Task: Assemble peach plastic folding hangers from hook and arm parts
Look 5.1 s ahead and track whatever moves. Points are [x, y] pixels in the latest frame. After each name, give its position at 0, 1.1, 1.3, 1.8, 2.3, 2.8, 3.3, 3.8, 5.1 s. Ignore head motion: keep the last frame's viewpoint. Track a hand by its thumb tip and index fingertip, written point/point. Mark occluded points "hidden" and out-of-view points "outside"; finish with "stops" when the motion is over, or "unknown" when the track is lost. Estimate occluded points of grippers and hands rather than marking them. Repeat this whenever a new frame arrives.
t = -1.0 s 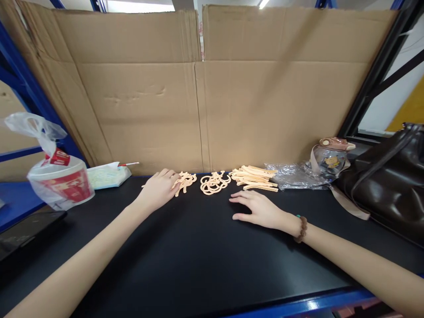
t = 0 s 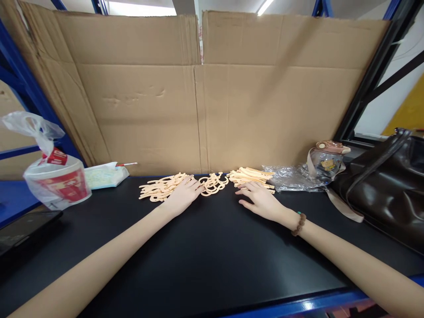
peach plastic hanger hook: hidden hidden [203, 183] [209, 224] stops
left hand: [195, 189]/[203, 190] [196, 171]/[194, 172] [199, 175]/[201, 178] [213, 211]/[215, 213] [171, 183]/[175, 183] [157, 186]/[157, 188] [169, 179]/[168, 182] [168, 188]/[166, 183] [214, 199]/[207, 208]

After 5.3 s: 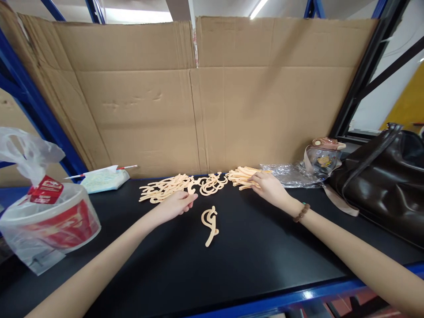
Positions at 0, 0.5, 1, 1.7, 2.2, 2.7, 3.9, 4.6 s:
peach notched hanger end piece: [190, 191] [194, 206] [189, 219] stops
peach curved hanger arm: hidden hidden hidden hidden hidden [253, 164] [228, 222] [221, 217]
peach curved hanger arm: hidden hidden hidden hidden hidden [254, 167] [222, 200] [223, 202]
left hand: [202, 195]/[190, 207] [199, 211]/[186, 222] [197, 221]/[190, 219] [200, 208]/[195, 213] [201, 207]/[195, 212] [200, 200]/[197, 203] [208, 219]/[202, 210] [203, 213]/[202, 210]
right hand: [252, 184]/[247, 184] [256, 183]/[256, 183] [259, 178]/[258, 179] [260, 178]/[261, 179] [262, 177]/[262, 179] [262, 166]/[264, 168] [232, 204]/[235, 205] [230, 223]/[227, 219]

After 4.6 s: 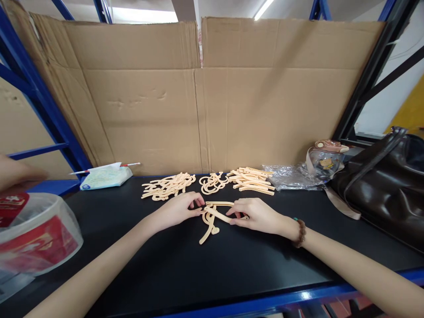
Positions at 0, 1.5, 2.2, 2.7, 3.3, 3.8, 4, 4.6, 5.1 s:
peach plastic hanger hook: [209, 222] [218, 225] [231, 194] [244, 185] [242, 190] [245, 186] [241, 188] [238, 190] [228, 196]
peach notched hanger end piece: [209, 227] [208, 217] [207, 217] [203, 220] stops
peach curved hanger arm: [222, 216] [229, 215] [241, 220] [239, 219] [236, 204] [221, 189] [222, 193] [217, 207] [205, 203]
left hand: [205, 212]/[203, 208] [207, 216]/[201, 218] [208, 207]/[207, 215] [227, 236]/[227, 237] [218, 204]/[220, 210] [211, 194]/[212, 198] [211, 193]/[211, 198] [202, 192]/[205, 198] [218, 208]/[218, 211]
right hand: [230, 223]/[227, 218] [226, 227]/[225, 228] [239, 193]/[236, 200] [242, 189]/[244, 192] [238, 194]/[241, 193] [246, 184]/[244, 175] [243, 187]/[237, 188] [233, 207]/[234, 208] [221, 201]/[225, 211]

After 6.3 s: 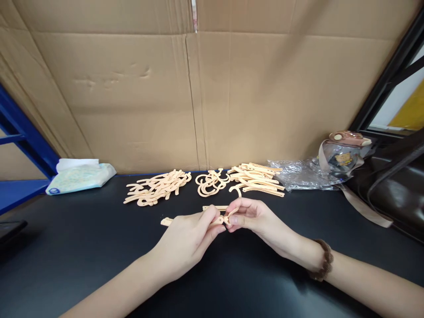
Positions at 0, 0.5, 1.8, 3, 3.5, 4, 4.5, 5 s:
peach plastic hanger hook: [235, 201] [235, 208] [194, 177] [210, 180] [225, 192] [232, 213] [232, 219] [232, 210]
peach curved hanger arm: [193, 223] [195, 226] [182, 204] [194, 226] [200, 235] [196, 244] [184, 234] [184, 234]
peach curved hanger arm: [223, 208] [223, 208] [229, 209] [244, 213] [244, 224] [244, 237] [244, 242] [244, 238]
left hand: [219, 223]/[211, 232] [221, 235]/[217, 241] [198, 190]/[199, 189] [215, 200]/[219, 197] [225, 217]/[233, 216] [225, 237]/[230, 241] [226, 241]/[222, 249] [223, 230]/[231, 233]
right hand: [228, 220]/[227, 215] [227, 229]/[225, 224] [247, 207]/[248, 213] [240, 204]/[227, 204] [231, 227]/[230, 229] [232, 246]/[226, 240] [229, 247]/[230, 247] [229, 235]/[227, 242]

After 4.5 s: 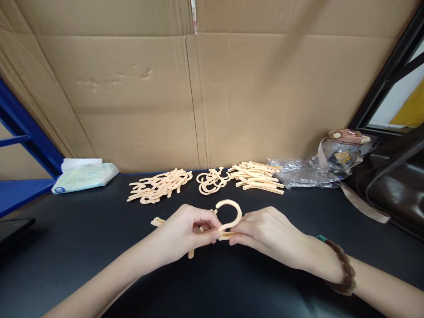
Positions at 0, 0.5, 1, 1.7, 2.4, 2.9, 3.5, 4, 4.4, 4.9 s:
peach plastic hanger hook: [232, 215] [232, 207] [247, 167] [267, 167] [279, 170] [272, 167] [276, 167] stops
peach notched hanger end piece: [197, 238] [197, 238] [197, 238] [203, 237] [208, 236] [203, 224] [203, 256] [192, 255] [203, 222] [199, 240]
peach curved hanger arm: [185, 229] [186, 229] [217, 196] [239, 214] [246, 202] [245, 206] [247, 203] [247, 205] [246, 209] [244, 215]
peach curved hanger arm: [244, 237] [244, 233] [250, 197] [298, 216] [309, 216] [304, 205] [308, 206] [308, 207] [304, 209] [296, 203]
left hand: [226, 235]/[223, 243] [224, 225]/[231, 229] [208, 201]/[212, 198] [219, 228]/[231, 219] [212, 233]/[209, 241] [210, 201]/[206, 213] [205, 220]/[209, 228] [194, 293]/[201, 287] [220, 220]/[214, 229] [219, 221]/[221, 232]
right hand: [230, 242]/[230, 242] [229, 230]/[227, 237] [241, 192]/[244, 199] [237, 225]/[221, 208] [238, 207]/[232, 202] [235, 215]/[229, 211] [236, 210]/[231, 206] [236, 212]/[231, 208] [235, 217]/[228, 213] [235, 226]/[225, 218]

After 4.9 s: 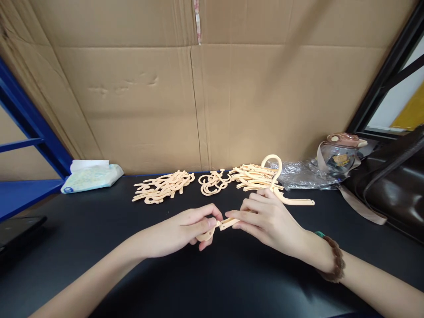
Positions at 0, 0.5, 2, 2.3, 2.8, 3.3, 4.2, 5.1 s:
peach plastic hanger hook: [274, 169] [265, 174] [274, 170] [272, 173] [264, 174] [264, 175] [279, 190] [260, 196]
peach notched hanger end piece: [202, 235] [195, 258] [201, 234] [201, 245] [200, 255] [204, 243] [206, 225] [189, 252]
peach curved hanger arm: [244, 214] [238, 231] [244, 217] [243, 224] [240, 233] [242, 224] [243, 221] [234, 236]
peach curved hanger arm: [293, 201] [280, 202] [294, 205] [286, 202] [285, 204] [290, 207] [301, 235] [291, 231]
left hand: [220, 218]/[222, 229] [223, 248]/[230, 270] [221, 221]/[220, 238] [225, 232]/[228, 253] [225, 244]/[226, 268] [217, 235]/[219, 257] [220, 226]/[225, 209] [204, 214]/[200, 208]
right hand: [235, 224]/[226, 216] [235, 247]/[221, 236] [235, 224]/[240, 222] [234, 233]/[240, 231] [232, 242]/[240, 240] [231, 234]/[238, 230] [235, 224]/[239, 221] [236, 241]/[229, 242]

